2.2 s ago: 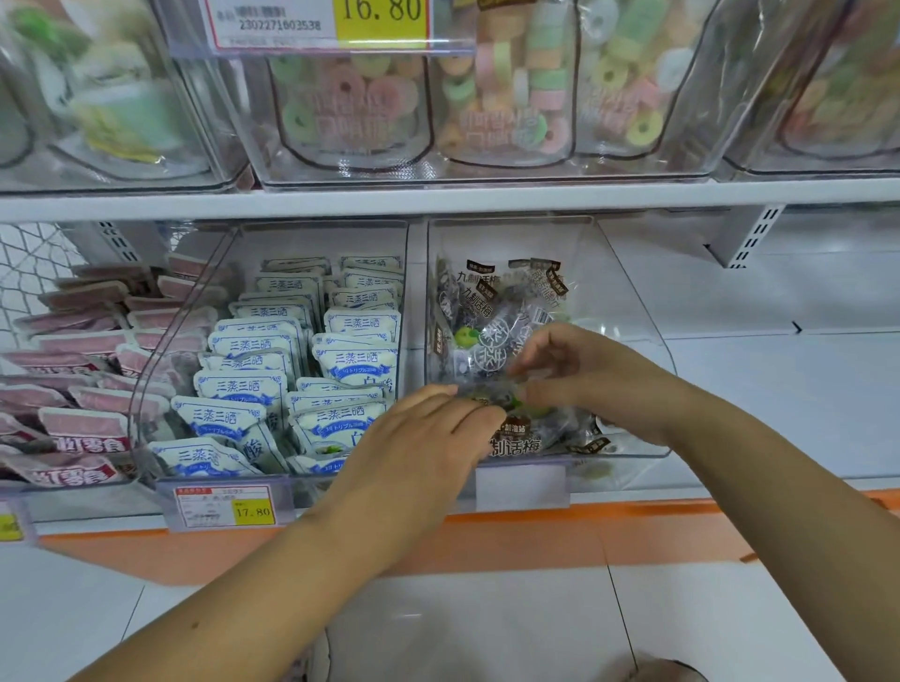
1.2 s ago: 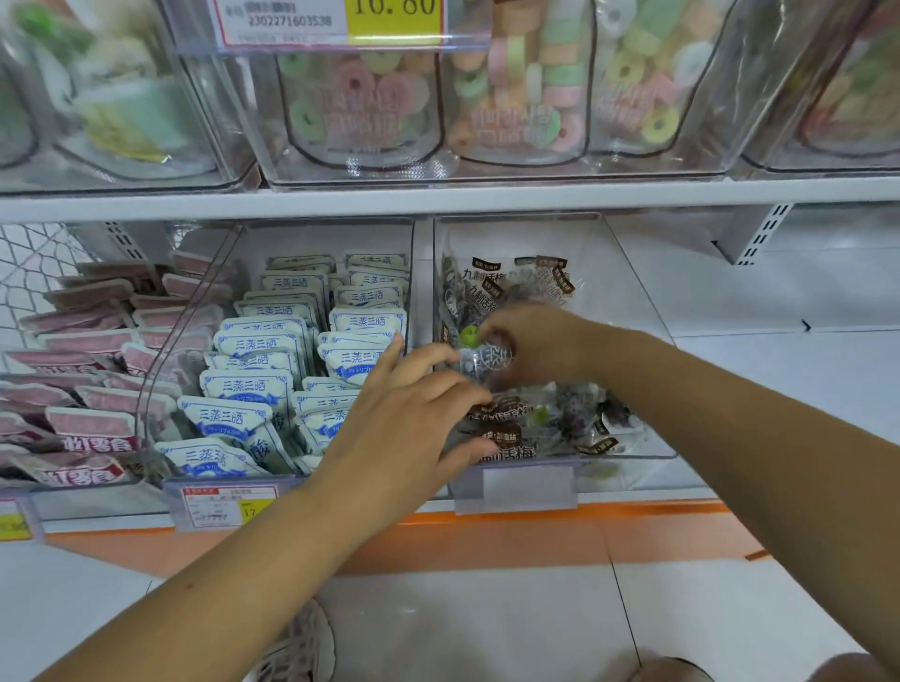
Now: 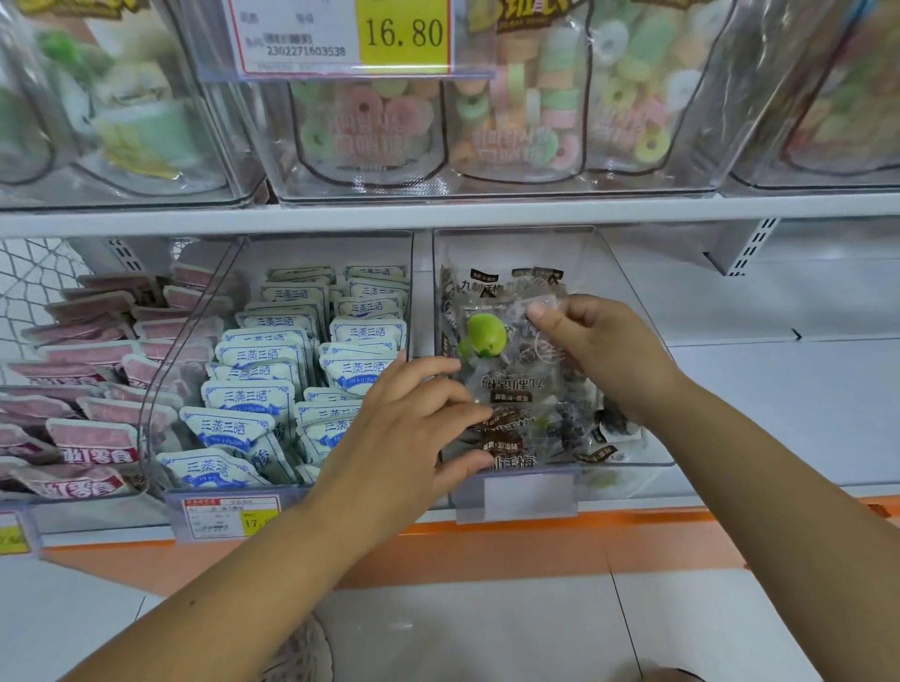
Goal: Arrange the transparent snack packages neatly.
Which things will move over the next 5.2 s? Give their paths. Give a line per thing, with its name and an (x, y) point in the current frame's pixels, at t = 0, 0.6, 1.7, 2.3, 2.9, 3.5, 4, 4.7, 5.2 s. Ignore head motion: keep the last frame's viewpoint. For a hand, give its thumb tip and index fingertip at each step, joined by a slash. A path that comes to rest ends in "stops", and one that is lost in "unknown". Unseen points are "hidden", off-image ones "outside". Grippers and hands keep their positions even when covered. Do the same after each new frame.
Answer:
clear plum snack packet: (512, 345) (526, 340) (525, 415) stops
clear plum snack packet: hidden (478, 350) (475, 352) (483, 339) (502, 345) (509, 343) (524, 346) (499, 361) (501, 383)
left hand: (490, 451)/(486, 408) (491, 452)/(487, 407) (503, 447)/(486, 398) (504, 445)/(488, 396) (506, 445)/(490, 396) (504, 446)/(489, 396) (504, 445)/(488, 396) (505, 446)/(487, 392) (520, 440)/(491, 333)
right hand: (529, 301)/(555, 340) (525, 286)/(532, 280) (452, 376)/(440, 326) (476, 322)/(495, 296) (522, 325)/(513, 327) (537, 340)/(524, 334) (551, 298)/(562, 239) (504, 323)/(478, 326) (520, 325)/(501, 305)

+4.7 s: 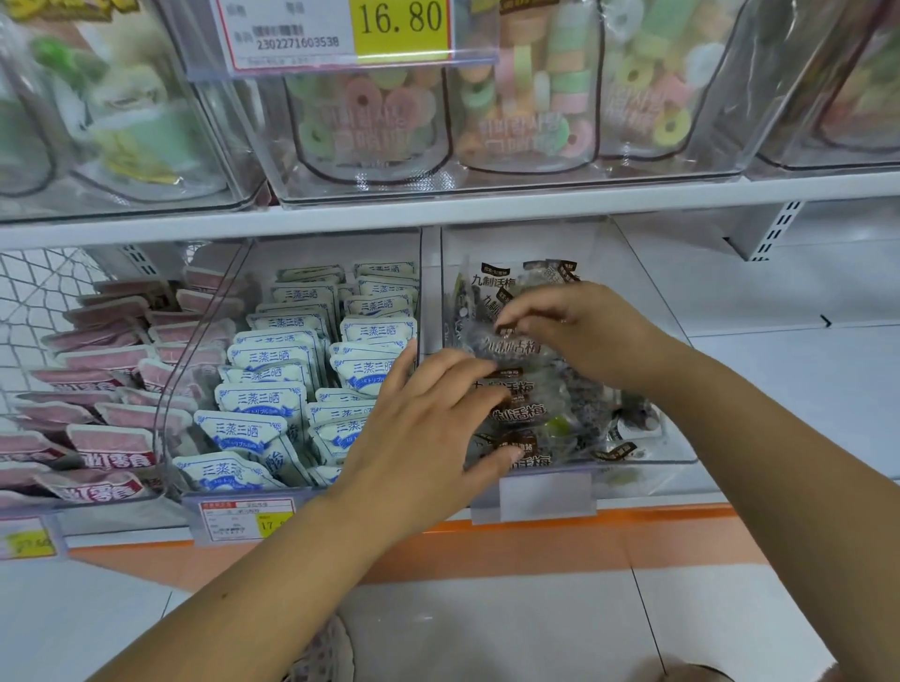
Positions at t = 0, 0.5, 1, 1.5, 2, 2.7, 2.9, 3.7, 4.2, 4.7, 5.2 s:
clear plum snack packet: (512, 359) (514, 381) hidden hidden hidden hidden hidden hidden hidden hidden hidden
clear plum snack packet: (631, 412) (631, 412) (631, 412) (631, 412) (637, 404) (615, 361) (617, 360) (608, 336) (655, 355) (613, 433) (613, 433)
clear plum snack packet: hidden hidden (588, 356) (588, 356) (588, 356) (588, 356) (588, 356) (588, 356) (588, 356) (588, 356) (577, 324)
left hand: (519, 445)/(500, 390) (535, 440)/(503, 329) (566, 435)/(587, 365) (607, 453)/(609, 374) (588, 449)/(592, 446) (593, 393)/(549, 298) (602, 392)/(573, 311) (585, 360)/(546, 248) (585, 398)/(582, 344) (595, 441)/(608, 417) (593, 437)/(603, 414)
right hand: (516, 319)/(489, 323) (533, 320)/(512, 300) (634, 413)/(604, 416) (649, 425)/(616, 430) (652, 395)/(605, 384) (654, 342)/(654, 342) (660, 341)/(658, 340) (665, 376)/(672, 286) (673, 354)/(685, 298) (623, 357)/(590, 352) (601, 344)/(564, 274)

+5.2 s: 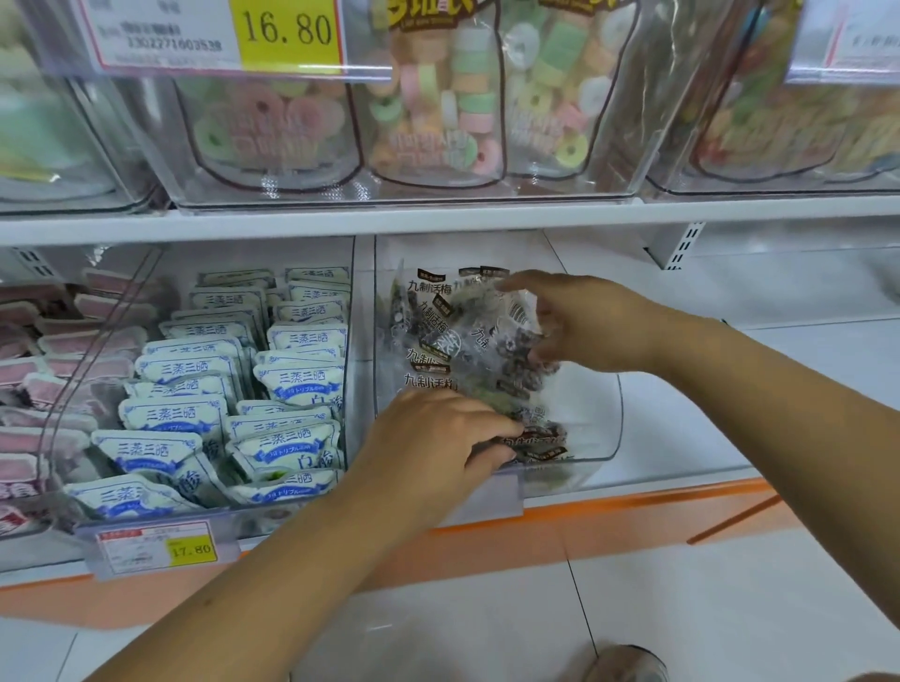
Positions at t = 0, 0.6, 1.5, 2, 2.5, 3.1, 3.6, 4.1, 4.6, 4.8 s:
clear plum snack packet: (503, 330) (525, 367) (533, 387) (524, 422) (524, 422) (524, 422) hidden hidden hidden hidden
clear plum snack packet: hidden (509, 325) (509, 325) (496, 336) (510, 352) (520, 374) (522, 379) (525, 385) (529, 393) (529, 393)
clear plum snack packet: hidden hidden (438, 352) (438, 352) (438, 352) (453, 347) (507, 365) (497, 379) (584, 302) (538, 310)
left hand: (518, 439)/(529, 417) (519, 379)/(506, 347) (526, 439)/(518, 417) (527, 450)/(521, 403) (523, 447)/(514, 416) (484, 369)/(477, 313) (428, 341)/(448, 337) (460, 369)/(446, 326) (515, 366)/(496, 286) (525, 410)/(514, 372)
right hand: (528, 349)/(493, 282) (564, 345)/(530, 347) (559, 383)/(535, 340) (511, 353)/(513, 347) (526, 337)/(522, 320) (528, 348)/(515, 345) (558, 327)/(515, 340) (539, 402)/(500, 344) (585, 312)/(593, 276) (551, 306)/(523, 271)

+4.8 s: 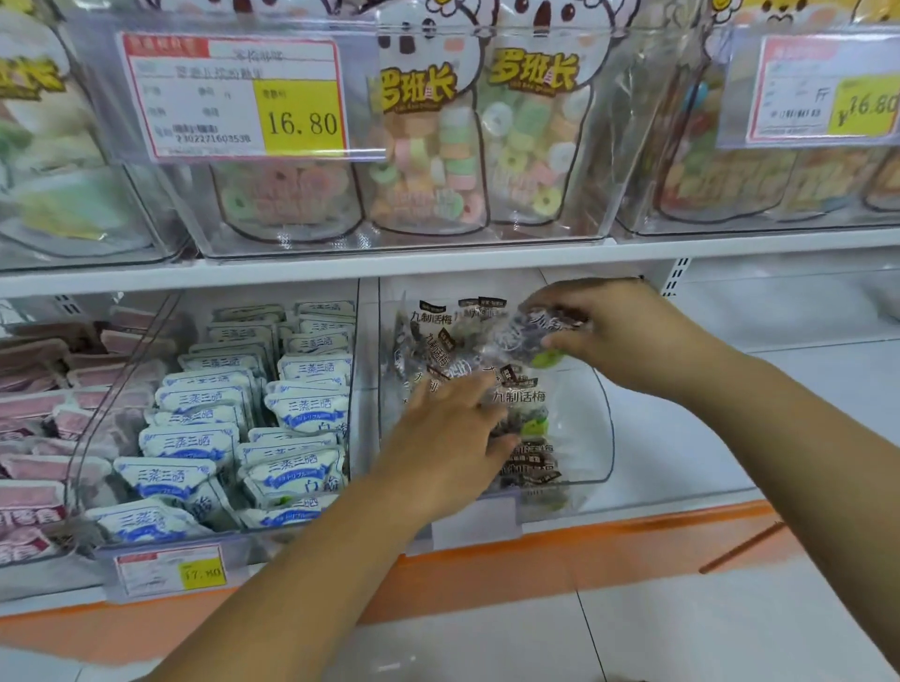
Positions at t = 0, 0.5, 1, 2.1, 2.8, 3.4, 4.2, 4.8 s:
clear plum snack packet: (525, 340) (511, 386) (495, 396) (495, 396) (495, 396) hidden hidden hidden
clear plum snack packet: hidden (483, 342) (483, 342) (456, 337) (470, 348) (491, 347) (482, 335) (473, 358)
left hand: (521, 434)/(511, 398) (495, 410)/(466, 369) (468, 398)/(460, 389) (485, 418)/(444, 349) (491, 389)/(434, 324) (461, 371)/(477, 385) (497, 419)/(492, 381) (492, 424)/(484, 367)
right hand: (541, 335)/(515, 303) (517, 386)/(509, 394) (497, 374)/(522, 366) (458, 356)/(463, 298) (497, 322)/(489, 304) (526, 359)/(529, 301) (495, 339)/(486, 319) (481, 384)/(495, 363)

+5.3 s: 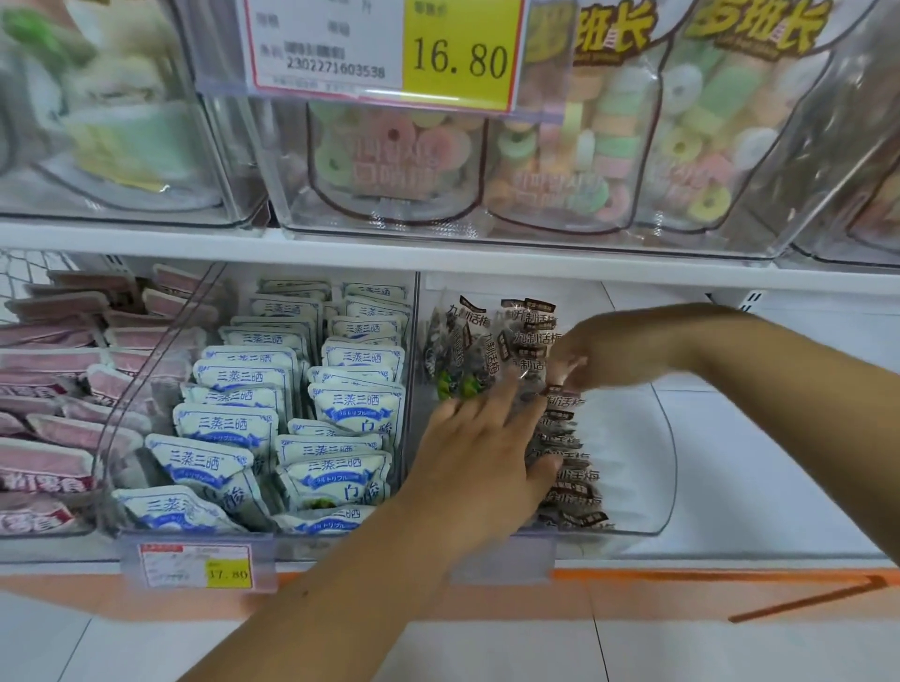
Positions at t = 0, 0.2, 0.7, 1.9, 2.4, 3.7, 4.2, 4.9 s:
clear plum snack packet: (537, 368) (542, 375) (555, 392) (555, 392) (555, 392) (555, 392) hidden hidden
clear plum snack packet: hidden hidden (446, 340) (446, 340) (446, 340) (476, 347) (523, 343) (564, 323)
left hand: (558, 448)/(547, 377) (560, 447)/(546, 387) (555, 454)/(536, 392) (514, 436)/(483, 371) (514, 427)/(476, 354) (519, 424)/(490, 357) (509, 377)/(441, 291) (509, 390)/(487, 317)
right hand: (564, 381)/(551, 386) (482, 343)/(521, 376) (508, 335)/(492, 313) (499, 346)/(486, 322) (485, 369)/(462, 370) (491, 317)/(478, 325) (564, 316)/(553, 312) (612, 287)/(611, 291)

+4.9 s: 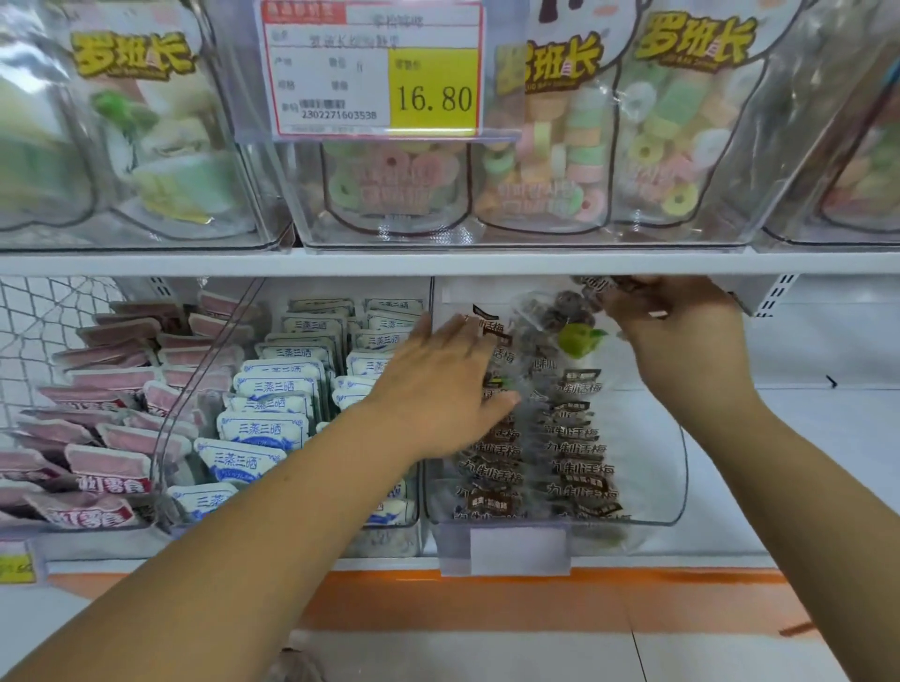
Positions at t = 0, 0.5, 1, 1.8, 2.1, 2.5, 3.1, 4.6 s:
clear plum snack packet: (565, 321) (491, 371) hidden hidden hidden hidden hidden hidden
clear plum snack packet: (489, 335) (489, 335) (485, 353) (541, 358) (564, 385) stops
left hand: (520, 389)/(497, 322) (516, 418)/(496, 377) (478, 381)/(479, 323) (534, 397)/(533, 348) (537, 384)/(527, 336) (499, 340)/(507, 315) (509, 341)/(503, 323) (467, 336)/(494, 303)
right hand: (613, 286)/(613, 290) (493, 379)/(492, 372) (485, 363)/(474, 337) (551, 368)/(548, 346) (572, 362)/(563, 371) (563, 335)/(564, 344) (571, 329)/(569, 332) (533, 330)/(529, 302)

